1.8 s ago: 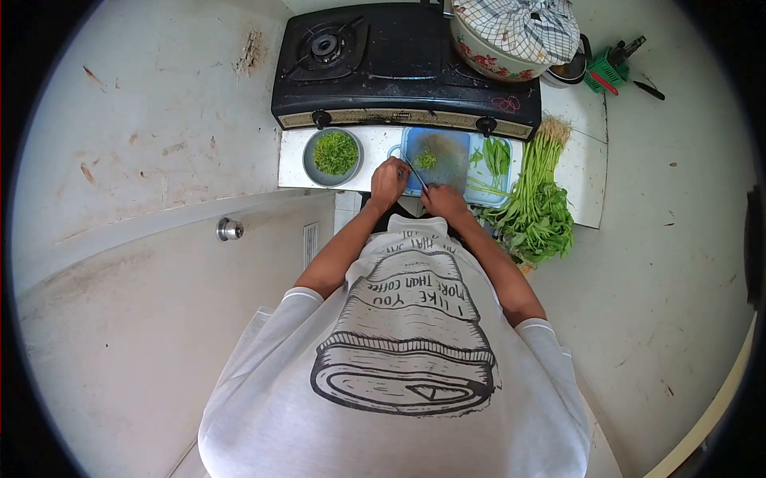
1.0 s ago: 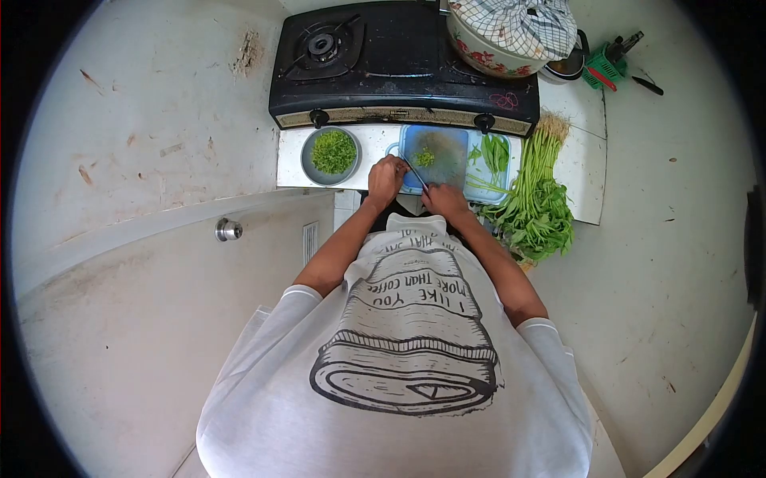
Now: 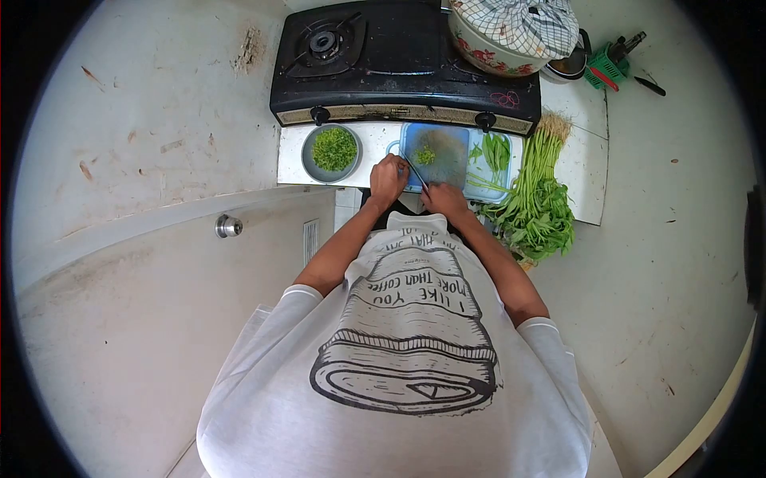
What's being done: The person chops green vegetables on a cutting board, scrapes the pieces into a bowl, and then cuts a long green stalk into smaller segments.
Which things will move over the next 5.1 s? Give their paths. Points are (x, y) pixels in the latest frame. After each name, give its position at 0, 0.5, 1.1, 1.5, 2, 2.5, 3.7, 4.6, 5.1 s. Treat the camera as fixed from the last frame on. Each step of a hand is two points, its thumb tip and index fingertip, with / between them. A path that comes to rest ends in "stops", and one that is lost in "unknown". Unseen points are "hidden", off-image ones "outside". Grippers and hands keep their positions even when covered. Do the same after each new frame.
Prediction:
kitchen knife with red handle: (419, 177) (420, 175) (421, 176) (422, 179) (432, 172) (431, 180) (438, 175) stops
left hand: (405, 169)/(404, 166) (404, 171)/(405, 169) (402, 187)/(410, 174) (401, 186)/(408, 175) (396, 172)/(399, 162) (389, 174)/(390, 164) (415, 163)/(434, 144) (411, 159)/(433, 139) (407, 149)/(419, 131)
right hand: (423, 193)/(433, 195) (425, 190)/(434, 193) (426, 193)/(436, 195) (425, 194)/(435, 196) (433, 185)/(444, 187) (428, 188)/(440, 191) (438, 195)/(450, 195) (432, 202)/(443, 206) (450, 191)/(459, 188)

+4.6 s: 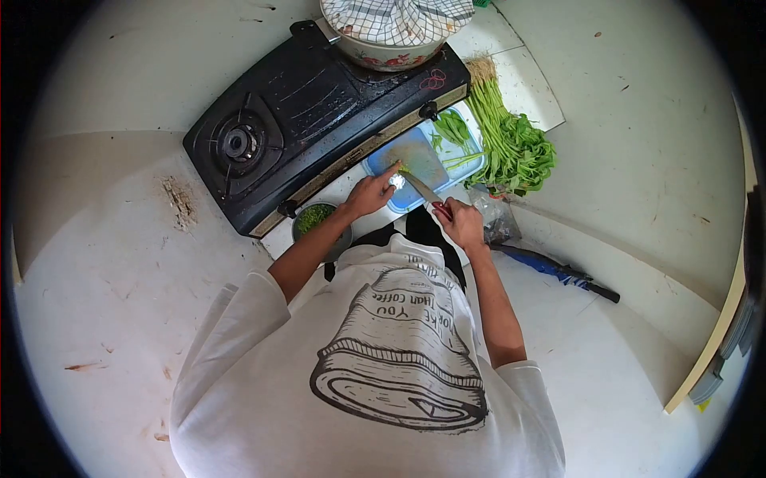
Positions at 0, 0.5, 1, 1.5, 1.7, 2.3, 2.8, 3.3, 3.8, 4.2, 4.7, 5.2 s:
kitchen knife with red handle: (429, 195) (426, 187) (419, 166) (411, 171) (411, 172) (412, 177) (420, 181) (447, 186) (492, 191) (519, 195) (516, 177) (501, 131)
few long green stalks: (463, 160) (463, 160) (463, 160) (463, 160) (463, 160) (463, 160) (463, 160) (463, 160) (463, 160) (472, 159) (468, 149) (483, 170)
left hand: (392, 189)/(398, 160) (383, 184)/(381, 160) (380, 186)/(376, 164) (381, 186)/(377, 163) (378, 185)/(374, 162) (384, 188)/(383, 164) (390, 183)/(392, 157) (399, 182)/(399, 158) (464, 169)/(466, 156) (467, 167)/(471, 158) (471, 161)/(471, 156) (489, 180)/(488, 168)
right hand: (437, 213)/(447, 208) (443, 192)/(447, 183) (436, 171)/(438, 162) (427, 182)/(433, 175) (426, 182)/(433, 175) (423, 188)/(430, 178) (435, 197)/(442, 188) (454, 203)/(460, 204) (496, 210)/(496, 215) (520, 210)/(518, 215) (518, 192)/(517, 199) (503, 154)/(502, 153)

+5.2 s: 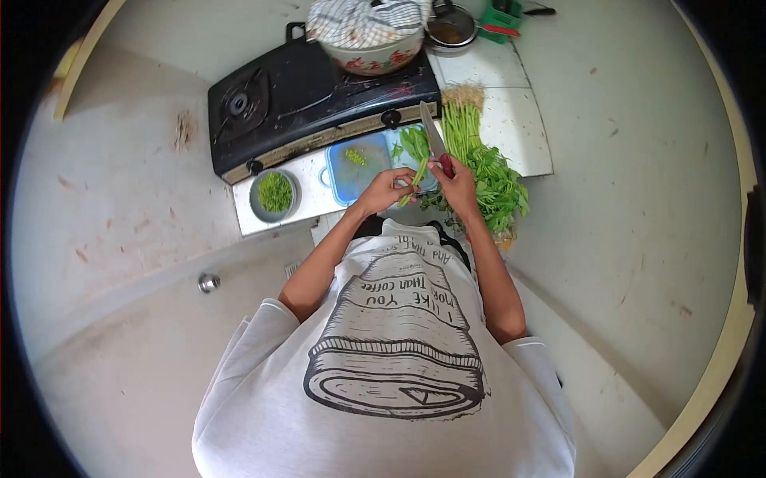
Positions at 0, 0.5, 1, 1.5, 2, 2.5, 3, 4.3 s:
kitchen knife with red handle: (437, 143) (403, 160) (378, 147) (360, 160) (363, 180) (358, 180) stops
few long green stalks: (415, 180) (399, 208) (374, 195) (339, 175) stops
left hand: (413, 189)/(418, 179) (399, 216)/(403, 203) (369, 185)/(379, 184) (332, 179)/(331, 171) stops
right hand: (432, 165)/(435, 167) (404, 189)/(403, 183) (377, 175)/(378, 171) (361, 179)/(368, 180) (367, 193)/(377, 193) (365, 195)/(377, 193) stops

